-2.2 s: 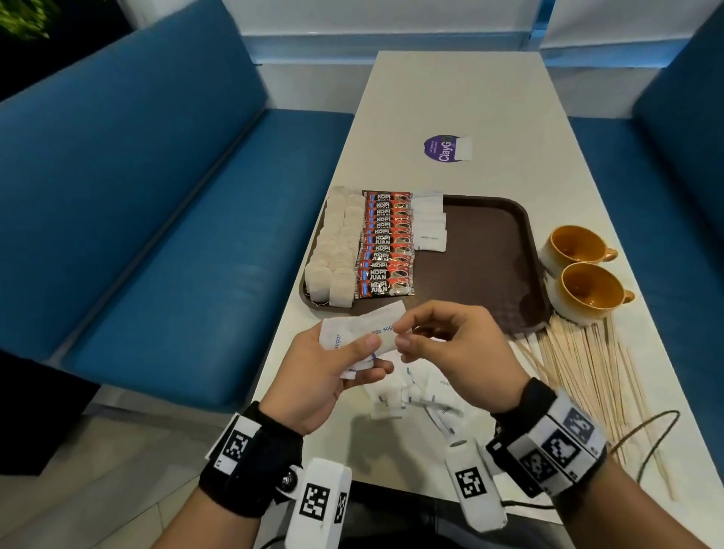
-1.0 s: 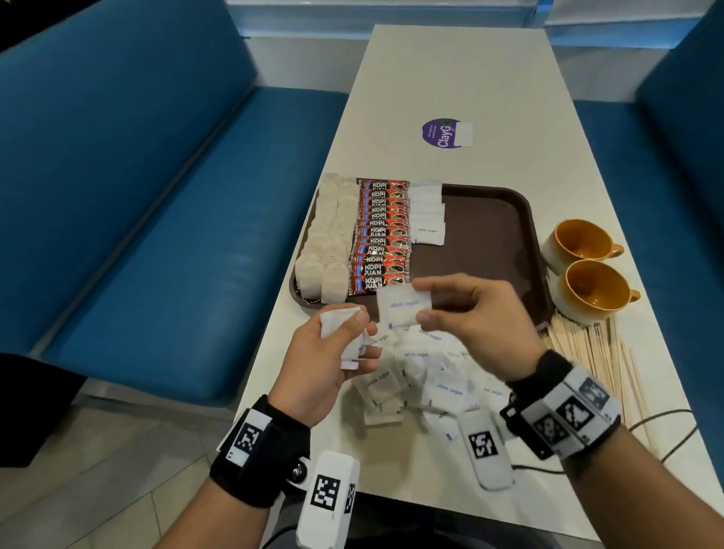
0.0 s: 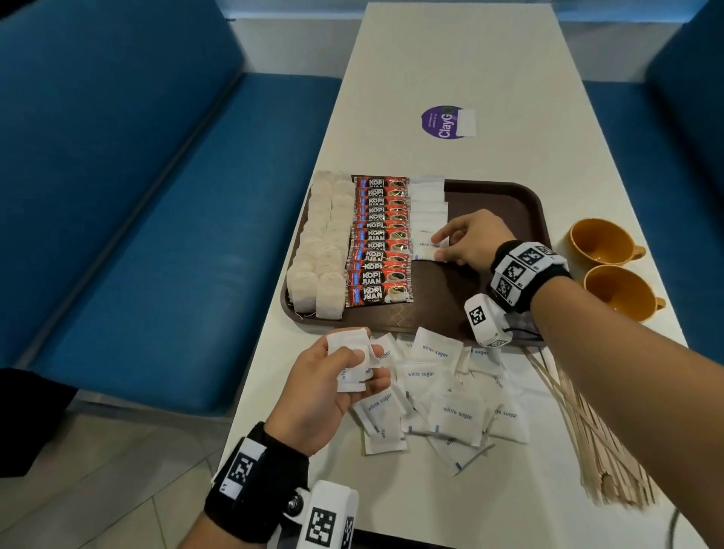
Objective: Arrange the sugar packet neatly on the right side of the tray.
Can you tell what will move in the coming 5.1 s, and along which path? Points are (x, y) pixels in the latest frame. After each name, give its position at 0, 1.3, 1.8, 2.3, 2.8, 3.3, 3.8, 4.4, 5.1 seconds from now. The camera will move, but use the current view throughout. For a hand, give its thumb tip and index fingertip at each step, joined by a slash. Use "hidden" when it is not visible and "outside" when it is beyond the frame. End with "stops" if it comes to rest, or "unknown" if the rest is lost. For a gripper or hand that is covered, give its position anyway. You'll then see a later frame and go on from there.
white sugar packet: hidden (404, 367) (404, 360) (409, 365) (404, 372) (399, 363) (436, 253) (430, 254) hidden
small stack of white sugar packets: (351, 354) (372, 389) (356, 376) (348, 363) (343, 370) (342, 358) (337, 348) (339, 349) (342, 353)
left hand: (358, 355)/(368, 336) (410, 397)/(404, 364) (385, 364)/(384, 353) (390, 388)/(375, 348) (377, 361)/(367, 346) (375, 349)/(363, 336) (344, 352)/(355, 332) (346, 348)/(356, 335) (347, 365)/(359, 339)
right hand: (433, 258)/(434, 245) (423, 372)/(429, 363) (417, 382)/(423, 371) (427, 390)/(426, 349) (428, 394)/(424, 359) (424, 383)/(416, 359) (451, 270)/(446, 250) (439, 266)/(434, 255) (415, 279)/(414, 277)

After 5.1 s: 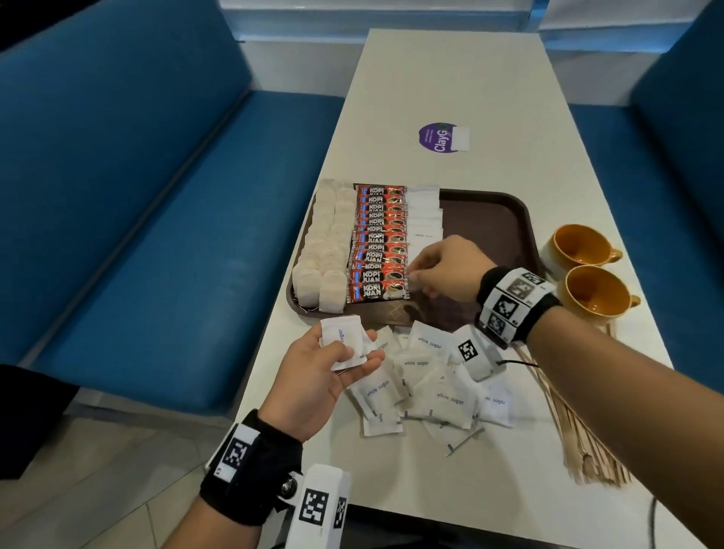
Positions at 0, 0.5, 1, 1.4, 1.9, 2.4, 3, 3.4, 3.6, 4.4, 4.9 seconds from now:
white sugar packet: hidden hidden hidden hidden (365, 327) (397, 341) (405, 337) (414, 300) (432, 262) (425, 271) (426, 271)
small stack of white sugar packets: (344, 340) (330, 342) (330, 342) (325, 343) (343, 340) (348, 343) (347, 334) (341, 325) (341, 327) stops
left hand: (349, 351)/(360, 328) (338, 351)/(348, 332) (336, 351)/(347, 333) (333, 352)/(344, 334) (365, 348)/(373, 318) (378, 334)/(372, 325) (383, 355)/(366, 321) (372, 339)/(356, 314) (361, 334)/(354, 316) (348, 331)/(349, 320) (338, 343)/(349, 317)
right hand: (411, 276)/(411, 275) (409, 276)/(409, 274) (412, 268)/(407, 268) (414, 264)/(409, 262) (394, 324)/(392, 315) (406, 361)/(419, 354) (422, 353)/(419, 326) (428, 311)/(424, 281) (441, 273)/(440, 248) (431, 270)/(438, 260) (437, 258)/(441, 253)

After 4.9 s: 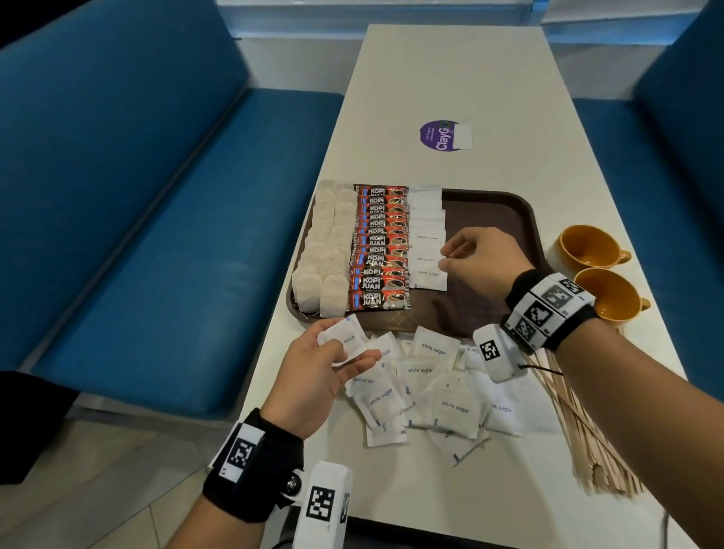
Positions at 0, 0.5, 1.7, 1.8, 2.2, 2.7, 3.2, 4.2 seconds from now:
small stack of white sugar packets: (344, 338) (382, 343) (391, 342) (394, 338) (419, 309) (431, 281) (430, 287) (432, 291)
left hand: (340, 351)/(351, 324) (380, 351)/(366, 336) (389, 349)/(387, 335) (390, 341)/(391, 331) (392, 320)/(401, 306) (424, 322)/(424, 291) (427, 321)/(424, 300) (393, 407)/(388, 376)
right hand: (440, 262)/(444, 256) (395, 361)/(418, 343) (417, 357)/(425, 346) (420, 352)/(418, 340) (438, 320)/(433, 294) (441, 292)/(438, 274) (438, 296)/(440, 281) (450, 421)/(448, 378)

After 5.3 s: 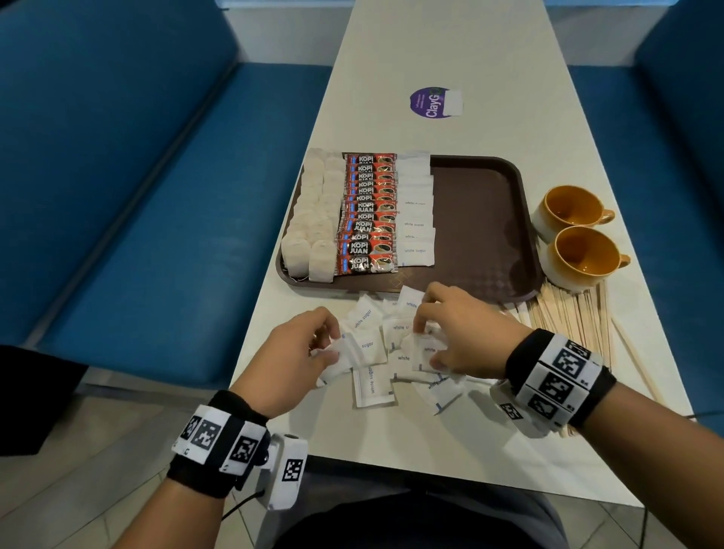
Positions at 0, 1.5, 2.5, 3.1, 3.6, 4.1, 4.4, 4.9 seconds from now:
bunch of white sugar packets: (342, 357) (363, 343) (358, 331) (365, 323) (316, 325) (374, 403) (375, 399) (330, 367)
white sugar packet: (372, 386) (372, 386) (372, 386) (372, 386) (372, 386) (376, 410) hidden hidden
white sugar packet: hidden hidden hidden hidden (416, 326) (415, 328) (413, 366) (404, 375)
left hand: (334, 351)/(338, 342) (365, 334)/(362, 331) (345, 317)/(353, 326) (385, 309)/(382, 290) (323, 316)/(327, 309) (374, 413)/(377, 402) (372, 404)/(378, 394) (338, 364)/(337, 351)
right hand: (427, 360)/(412, 330) (412, 353)/(426, 345) (376, 336)/(382, 313) (382, 310)/(370, 292) (408, 326)/(417, 305) (411, 328)/(421, 320) (408, 371)/(398, 344) (410, 377)/(401, 358)

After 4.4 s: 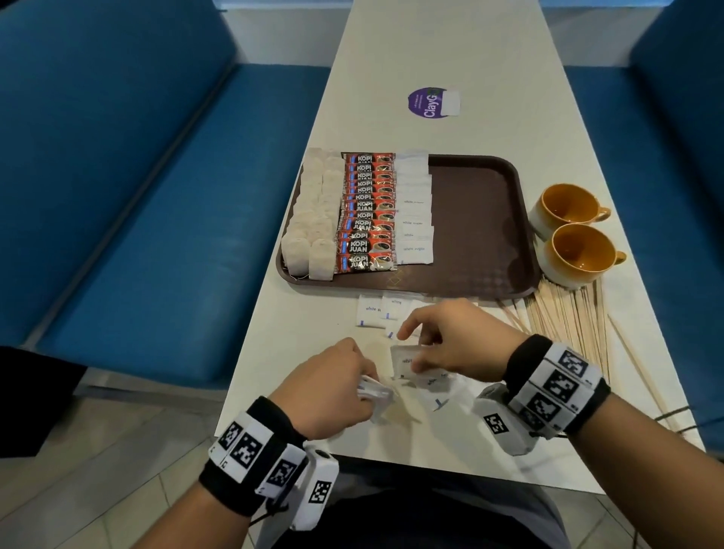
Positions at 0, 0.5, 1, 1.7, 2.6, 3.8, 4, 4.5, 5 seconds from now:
bunch of white sugar packets: (376, 395) (331, 363) (346, 338) (353, 336) (365, 333) (394, 306) (394, 305) (383, 282) (360, 312)
white sugar packet: (413, 362) (403, 371) (382, 317) (385, 313) (395, 291) (411, 254) stops
left hand: (373, 400)/(379, 390) (339, 360)/(338, 347) (353, 322)/(356, 309) (362, 312)/(366, 303) (374, 315)/(381, 306) (407, 316)/(411, 292) (406, 314)/(410, 290) (401, 280)/(389, 262) (369, 277)/(382, 271)
right hand: (409, 367)/(399, 340) (410, 373)/(401, 355) (387, 321)/(386, 309) (382, 317)/(392, 310) (404, 297)/(424, 282) (424, 260)/(429, 246) (429, 244)/(435, 229) (431, 243)/(435, 236) (403, 307)/(422, 294)

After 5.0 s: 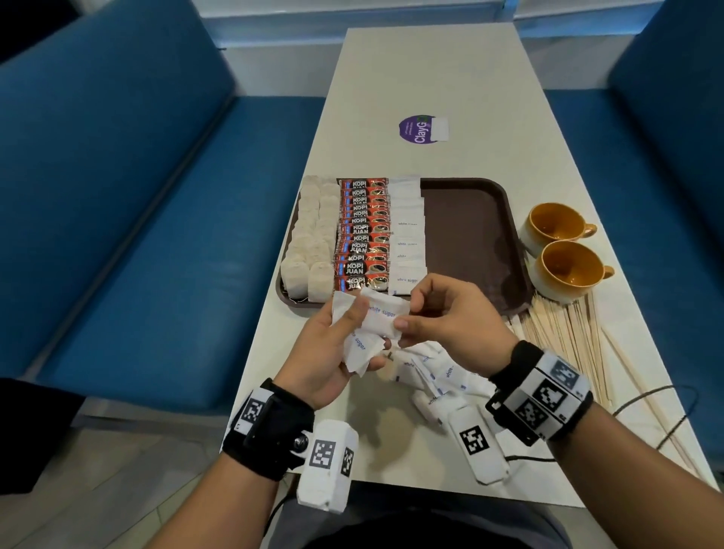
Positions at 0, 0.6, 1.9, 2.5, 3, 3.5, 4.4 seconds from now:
bunch of white sugar packets: (358, 333) (347, 325) (372, 304) (375, 339) (368, 339) (361, 333) (390, 321)
white sugar packet: (386, 315) (412, 291) (408, 290) (405, 285) stops
white sugar packet: hidden hidden hidden hidden (385, 326) (399, 322) (424, 285)
left hand: (365, 299)/(378, 293) (367, 319)/(362, 300) (391, 306)/(386, 290) (382, 302)/(390, 307) (387, 339)/(384, 305) (385, 327)/(381, 306) (402, 337)/(405, 297)
right hand: (399, 327)/(417, 314) (428, 305)/(428, 278) (421, 279)/(419, 278) (398, 309)/(409, 321) (397, 330)/(416, 314) (413, 335)/(408, 316) (437, 287)/(435, 279)

